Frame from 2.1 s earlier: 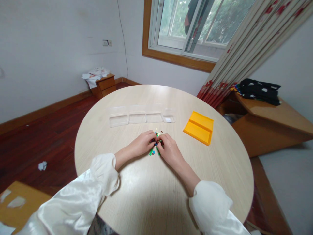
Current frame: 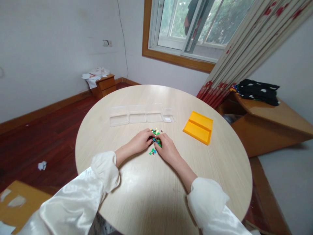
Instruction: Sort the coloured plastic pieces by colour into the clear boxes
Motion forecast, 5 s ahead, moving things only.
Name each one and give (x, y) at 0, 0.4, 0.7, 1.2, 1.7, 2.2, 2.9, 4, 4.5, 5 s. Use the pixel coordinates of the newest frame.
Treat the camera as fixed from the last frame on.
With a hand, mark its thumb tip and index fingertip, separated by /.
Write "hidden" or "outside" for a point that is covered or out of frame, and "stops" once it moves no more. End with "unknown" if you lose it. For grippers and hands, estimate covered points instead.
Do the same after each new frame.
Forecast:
left hand: (152, 140)/(156, 140) (153, 137)/(157, 137) (153, 136)/(158, 136) (153, 135)/(158, 134) (152, 133)/(156, 134) (141, 125)/(144, 124) (139, 158)/(141, 130) (140, 161)/(142, 133) (141, 148)/(142, 135) (138, 132)/(135, 138)
right hand: (156, 143)/(154, 140) (158, 139)/(155, 137) (160, 138)/(155, 135) (160, 138)/(156, 135) (161, 138)/(156, 136) (178, 135)/(174, 134) (173, 147)/(181, 134) unknown

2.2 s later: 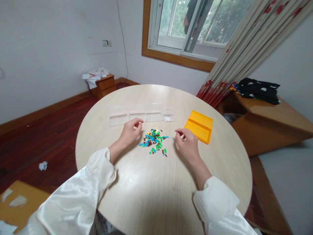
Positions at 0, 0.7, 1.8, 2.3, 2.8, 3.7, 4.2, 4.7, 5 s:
left hand: (141, 124)/(144, 124) (139, 157)/(141, 130) (141, 160)/(142, 132) (141, 148)/(142, 135) (138, 132)/(135, 137) (141, 129)/(138, 132) (141, 131)/(140, 132) (141, 131)/(144, 131) (142, 131)/(144, 131)
right hand: (178, 134)/(174, 133) (173, 147)/(181, 133) unknown

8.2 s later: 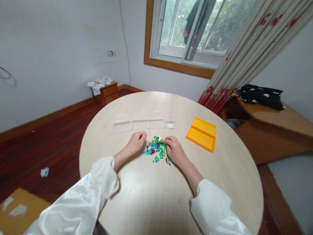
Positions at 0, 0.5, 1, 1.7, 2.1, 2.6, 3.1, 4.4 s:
clear lidded plastic box: (122, 124) (122, 124) (122, 124) (122, 124) (122, 124) (122, 124) (126, 122) (130, 124)
clear lidded plastic box: (140, 122) (140, 122) (140, 122) (140, 122) (140, 122) (140, 122) (140, 122) (147, 124)
small brown plastic piece: hidden hidden (152, 139) (141, 127) (122, 123) (120, 125) hidden hidden
left hand: (146, 133)/(143, 141) (152, 139)/(152, 139) (153, 141)/(153, 141) (141, 130)/(141, 130) (121, 124)/(122, 124) (123, 125)/(123, 124) (126, 126)/(127, 125) (140, 131)/(142, 133)
right hand: (168, 145)/(160, 144) (165, 145)/(162, 146) (164, 142)/(161, 143) (162, 142)/(158, 140) (166, 143)/(159, 142) (162, 144)/(157, 143) (159, 145)/(157, 144) (159, 145)/(155, 144)

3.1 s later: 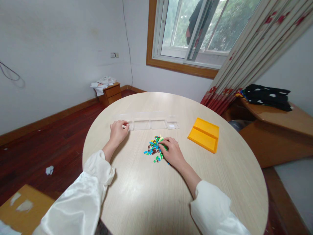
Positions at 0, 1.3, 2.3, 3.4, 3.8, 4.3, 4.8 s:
clear lidded plastic box: (127, 122) (131, 124) (134, 126) stops
clear lidded plastic box: (142, 122) (149, 124) stops
clear lidded plastic box: (158, 121) (164, 122) stops
small clear plastic box: (173, 123) (179, 123) stops
left hand: (128, 126)/(129, 126) (142, 131)/(143, 133) (152, 145)/(152, 145) (152, 138)/(156, 138) (150, 136)/(152, 138) (153, 141)/(153, 141) (153, 140)/(152, 143)

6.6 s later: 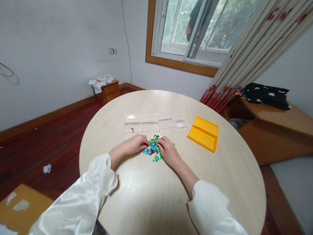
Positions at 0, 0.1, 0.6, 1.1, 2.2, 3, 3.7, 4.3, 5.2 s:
few small brown plastic pieces: hidden hidden (150, 139) (153, 143) (133, 125) stops
small brown plastic piece: hidden hidden hidden hidden hidden hidden (154, 147) (154, 145) (134, 130)
left hand: (147, 147)/(150, 150) (147, 146)/(150, 149) (152, 139)/(150, 142) (154, 143)/(155, 145) (133, 125)/(136, 125) (137, 127)/(139, 127) (149, 141)/(149, 143) (154, 147)/(154, 147) (132, 127)/(133, 127)
right hand: (157, 143)/(153, 145) (157, 143)/(154, 145) (161, 140)/(155, 140) (157, 143)/(152, 139) (162, 143)/(155, 140) (158, 146)/(154, 147) (155, 148)/(153, 150) (155, 145)/(154, 150) (153, 151)/(152, 153)

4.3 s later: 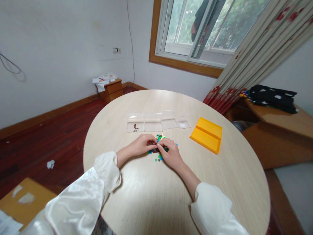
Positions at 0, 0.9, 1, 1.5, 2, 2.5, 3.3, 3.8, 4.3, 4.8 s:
small brown plastic piece: (156, 144) (137, 129) stops
long brown plastic piece: hidden hidden (156, 148) (158, 142) (156, 143) (148, 129) (136, 125) stops
left hand: (157, 147)/(156, 147) (135, 126)/(136, 126) (134, 126)/(136, 125) (141, 127)/(141, 127) (156, 146)/(156, 143) (147, 132)/(147, 131) (136, 126)/(137, 125) (137, 125)/(138, 125) (154, 142)/(156, 142) (154, 140)/(155, 141)
right hand: (158, 144)/(157, 149) (156, 151)/(155, 152) (157, 149)/(155, 150) (161, 144)/(156, 144) (159, 145)/(156, 146) (159, 146)/(156, 146) (152, 151)/(148, 150) (151, 152)/(148, 152) (158, 144)/(157, 147) (159, 143)/(157, 145)

